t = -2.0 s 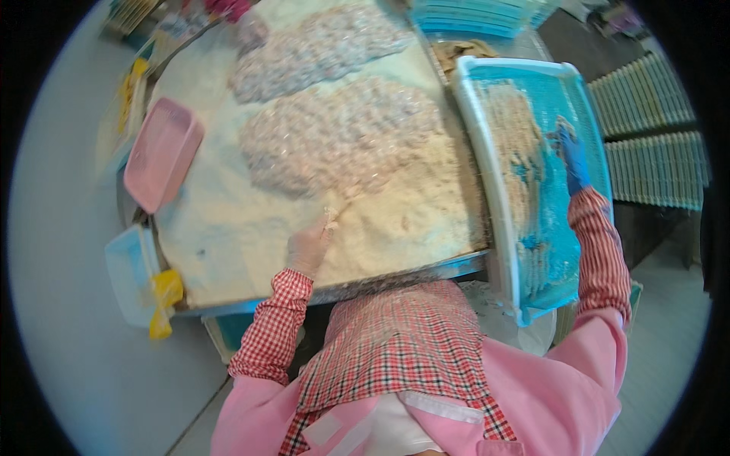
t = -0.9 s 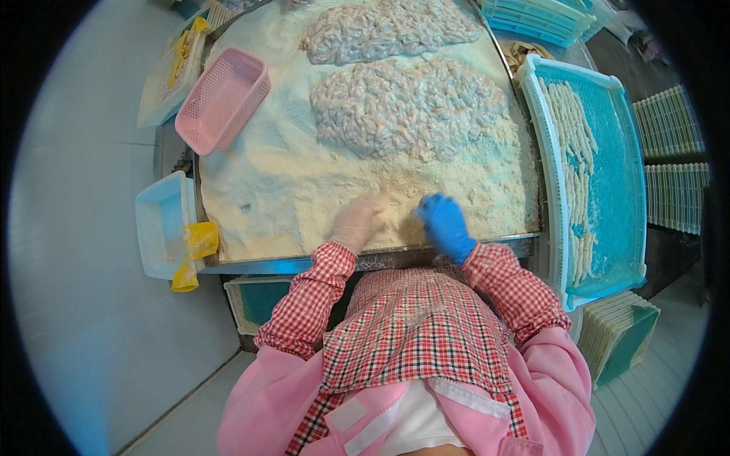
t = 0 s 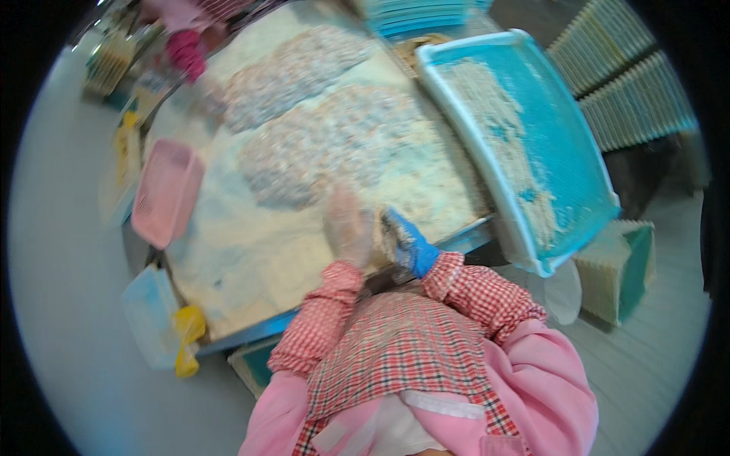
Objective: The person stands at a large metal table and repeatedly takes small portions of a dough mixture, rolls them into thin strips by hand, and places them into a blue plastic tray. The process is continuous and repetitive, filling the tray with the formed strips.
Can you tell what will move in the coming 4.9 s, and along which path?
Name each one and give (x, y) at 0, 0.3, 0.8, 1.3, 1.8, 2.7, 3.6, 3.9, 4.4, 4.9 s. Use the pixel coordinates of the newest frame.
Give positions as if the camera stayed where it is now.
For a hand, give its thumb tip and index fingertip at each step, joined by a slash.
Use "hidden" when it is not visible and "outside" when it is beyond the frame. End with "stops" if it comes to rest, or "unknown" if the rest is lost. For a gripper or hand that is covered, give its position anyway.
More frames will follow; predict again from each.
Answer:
floured dough strip: (387, 237) (533, 152) (525, 156) (525, 156) (525, 156) hidden hidden hidden hidden hidden
floured dough strip: hidden hidden (280, 160) (316, 239) (310, 241) (299, 245) (366, 241) (396, 239) (541, 157) (536, 166)
left hand: (368, 209)/(349, 185) (289, 177)/(287, 161) (289, 180)/(297, 168) (292, 250)/(285, 239) (298, 185)/(295, 173) (302, 254)/(303, 244) (359, 240)/(345, 220) (331, 276)/(326, 253) (330, 196)/(313, 178) (362, 177)/(361, 167)
right hand: (388, 207)/(372, 212) (532, 145)/(523, 139) (517, 163)/(519, 148) (372, 235)/(364, 212) (411, 215)/(401, 199) (402, 209)/(393, 200) (366, 228)/(351, 216) (399, 214)/(385, 217) (547, 138)/(538, 138) (562, 177)/(554, 174)

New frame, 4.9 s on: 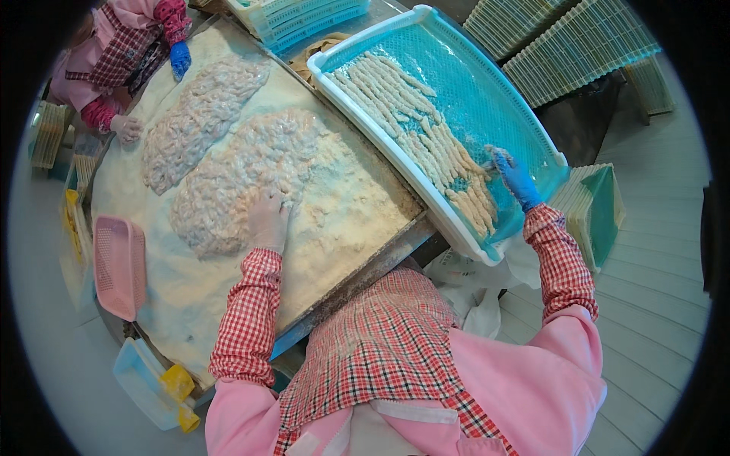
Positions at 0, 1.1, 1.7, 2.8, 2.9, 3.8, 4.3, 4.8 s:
floured dough strip: hidden (269, 181) (270, 248) (289, 266) (293, 277) (273, 286) (283, 294) (505, 183)
left hand: (285, 208)/(281, 199) (312, 200)/(310, 190) (271, 254)/(269, 247) (272, 268)/(257, 254) (275, 268)/(253, 250) (252, 297)/(237, 286) (268, 294)/(250, 274) (208, 298)/(198, 294)
right hand: (495, 154)/(487, 151) (488, 169)/(481, 152) (363, 242)/(348, 239) (293, 239)/(280, 242) (279, 256)/(263, 249) (265, 265)/(261, 276) (281, 273)/(271, 277) (508, 156)/(496, 158)

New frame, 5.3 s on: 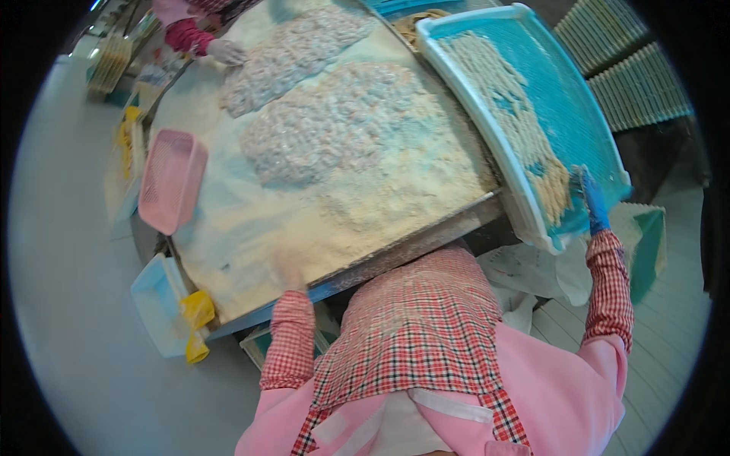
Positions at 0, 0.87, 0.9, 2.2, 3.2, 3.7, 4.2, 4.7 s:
floured dough strip: hidden (340, 166) (338, 175) (342, 229) (426, 162) (497, 49) stops
floured dough strip: hidden hidden hidden hidden hidden hidden (292, 149) (306, 198)
left hand: (291, 250)/(284, 245) (332, 196)/(338, 191) (329, 201)/(334, 195) (317, 233)/(316, 224) (333, 153)/(316, 143) (302, 144)/(290, 141) (300, 157)/(296, 151) (320, 219)/(307, 213)
right hand: (584, 169)/(576, 164) (405, 191)/(394, 178) (405, 190)/(394, 175) (370, 232)/(354, 225) (428, 130)/(413, 136) (508, 38)/(500, 45) (497, 25)/(490, 29) (426, 61)/(414, 55)

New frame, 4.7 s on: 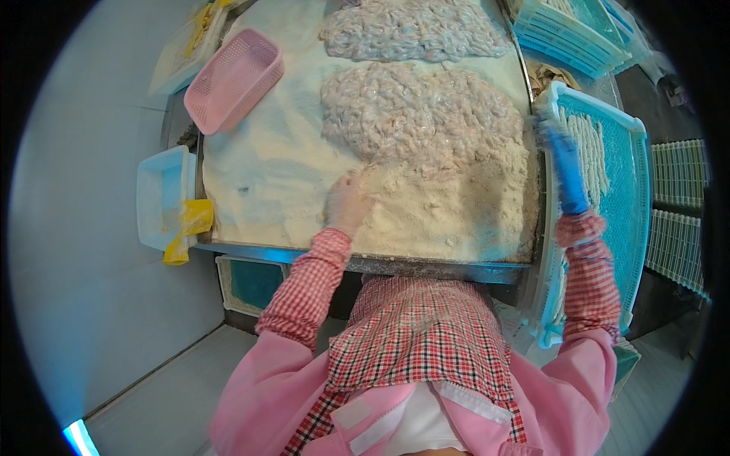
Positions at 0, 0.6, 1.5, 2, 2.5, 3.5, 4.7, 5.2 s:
floured dough strip: (365, 171) (358, 196) (396, 195) (536, 170) (611, 154) (605, 154) stops
floured dough strip: hidden hidden hidden hidden hidden (360, 178) (410, 194) (414, 219)
left hand: (364, 195)/(355, 182) (345, 202)/(347, 188) (395, 207)/(388, 180) (379, 132)/(372, 120) (342, 114)/(342, 100) (346, 190)/(339, 181) (412, 213)/(411, 184) (389, 192)/(378, 168)
right hand: (550, 128)/(541, 113) (392, 217)/(382, 194) (391, 192)/(383, 174) (539, 151)/(519, 147) (625, 146)/(612, 146) (575, 166)/(569, 150) (404, 203)/(404, 186) (433, 194)/(413, 191)

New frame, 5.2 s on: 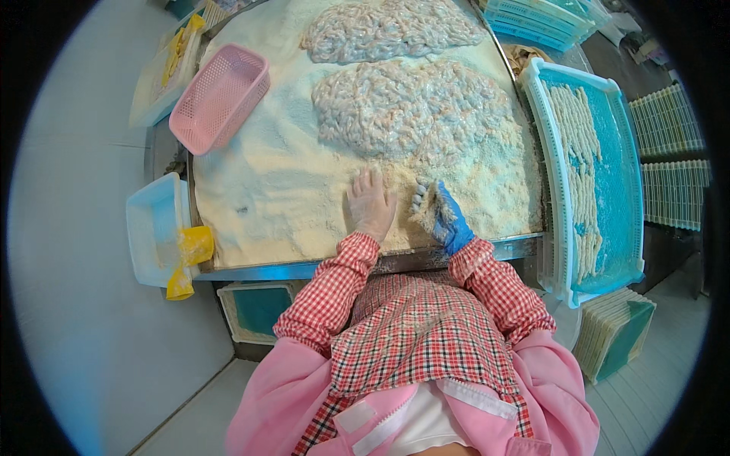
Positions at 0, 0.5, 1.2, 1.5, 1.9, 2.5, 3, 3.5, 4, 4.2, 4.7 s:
floured dough strip: (425, 209) (431, 219) (604, 247) (600, 248) (600, 248) (600, 248) (600, 248) (600, 248) hidden hidden hidden
floured dough strip: hidden hidden (348, 115) (344, 113) (340, 117) (354, 198) (355, 202) (356, 207) (349, 206) (350, 205) (376, 232)
left hand: (393, 188)/(377, 167) (420, 186)/(408, 160) (359, 120)/(340, 113) (350, 117)/(339, 105) (347, 126)/(345, 115) (360, 211)/(343, 194) (383, 132)/(381, 127) (317, 204)/(319, 197) (345, 222)/(350, 216) (337, 221)/(337, 216) (363, 230)/(365, 222)
right hand: (437, 182)/(417, 182) (434, 191)/(417, 188) (617, 240)/(606, 233) (618, 243)/(604, 241) (608, 213)/(603, 208) (610, 247)/(609, 239) (482, 191)/(480, 171) (455, 194)/(449, 184) (484, 191)/(468, 173) (422, 214)/(413, 191) (407, 244)/(393, 230)

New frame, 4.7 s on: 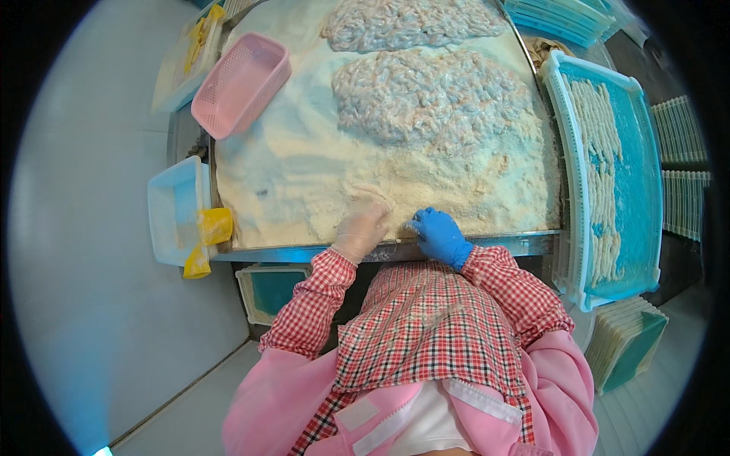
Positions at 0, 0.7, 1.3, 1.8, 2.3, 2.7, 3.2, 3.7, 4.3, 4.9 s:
floured dough strip: (394, 219) (428, 179) (459, 194) (435, 199) (556, 141) (623, 117) (606, 97) stops
floured dough strip: hidden hidden hidden hidden hidden hidden (621, 144) (627, 151) (482, 178) (451, 208)
left hand: (380, 216)/(382, 208) (432, 185)/(420, 160) (403, 190)/(392, 181) (431, 184)/(419, 158) (390, 111)/(376, 100) (336, 93)/(325, 88) (346, 83)/(337, 80) (347, 157)/(336, 147) (426, 178)/(415, 154) (464, 188)/(464, 163)
right hand: (423, 233)/(411, 218) (438, 177)/(422, 163) (452, 200)/(447, 187) (439, 175)/(417, 173) (558, 123)/(544, 123) (628, 108)/(622, 113) (619, 130)/(617, 124) (624, 140)/(622, 139) (504, 150)/(486, 151) (462, 184)/(455, 160)

